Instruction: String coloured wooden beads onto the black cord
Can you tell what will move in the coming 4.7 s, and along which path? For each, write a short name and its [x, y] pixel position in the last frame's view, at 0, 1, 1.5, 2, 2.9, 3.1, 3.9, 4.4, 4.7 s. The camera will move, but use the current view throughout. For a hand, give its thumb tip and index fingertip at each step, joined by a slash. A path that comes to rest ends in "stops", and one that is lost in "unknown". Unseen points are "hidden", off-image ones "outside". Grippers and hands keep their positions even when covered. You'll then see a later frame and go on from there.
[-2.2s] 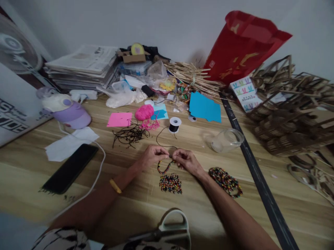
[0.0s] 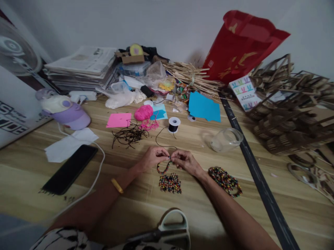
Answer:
black cord strung with coloured beads: [164, 170] [164, 170] [164, 170] [165, 170] [171, 158] [171, 158] [165, 170] stops
left hand: [170, 159]/[169, 158] [169, 158]/[168, 159] [171, 157]/[170, 159] [170, 158]/[169, 158] [174, 175]/[172, 176] [172, 168]/[172, 172] [169, 157]/[170, 156] stops

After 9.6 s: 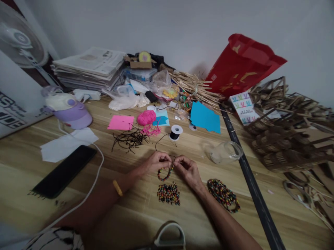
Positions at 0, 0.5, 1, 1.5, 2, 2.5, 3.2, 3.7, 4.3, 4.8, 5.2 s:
left hand: [173, 166]/[172, 165] [173, 166]/[171, 165] [172, 166]/[171, 167] [173, 162]/[171, 166] [174, 162]/[171, 163] [174, 162]/[170, 163] [174, 162]/[169, 163] [174, 164]/[171, 155] [171, 164]/[173, 164] [170, 166]/[176, 164] [169, 164]/[171, 163]

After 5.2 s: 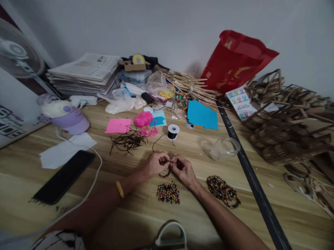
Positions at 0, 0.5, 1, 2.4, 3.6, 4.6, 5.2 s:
left hand: [167, 164]/[169, 163] [169, 165]/[168, 165] [170, 163]/[169, 163] [171, 158]/[169, 159] [172, 158]/[168, 159] [169, 161]/[168, 162] [166, 164]/[166, 166]

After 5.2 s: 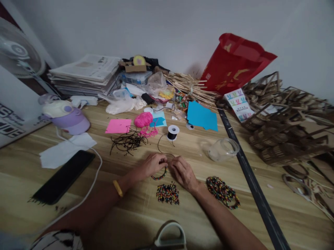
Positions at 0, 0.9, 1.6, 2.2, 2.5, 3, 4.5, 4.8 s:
black cord strung with coloured beads: [160, 176] [161, 177] [163, 176] [163, 175] [163, 175] [162, 175] [165, 173] [166, 172]
right hand: [173, 167]/[167, 166] [175, 164]/[173, 160] [173, 165]/[170, 166] [171, 164]/[171, 167] [171, 163]/[171, 166] [171, 168]/[167, 169] [172, 162]/[173, 166] [172, 161]/[172, 162]

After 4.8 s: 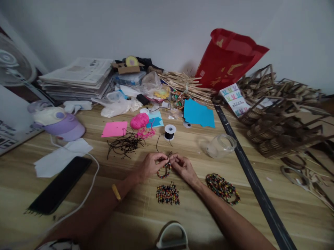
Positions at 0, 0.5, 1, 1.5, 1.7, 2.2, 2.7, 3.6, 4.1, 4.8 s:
black cord strung with coloured beads: [164, 173] [165, 174] [165, 173] [165, 165] [165, 165] [166, 166] [166, 167] [166, 164] [165, 163] [168, 161]

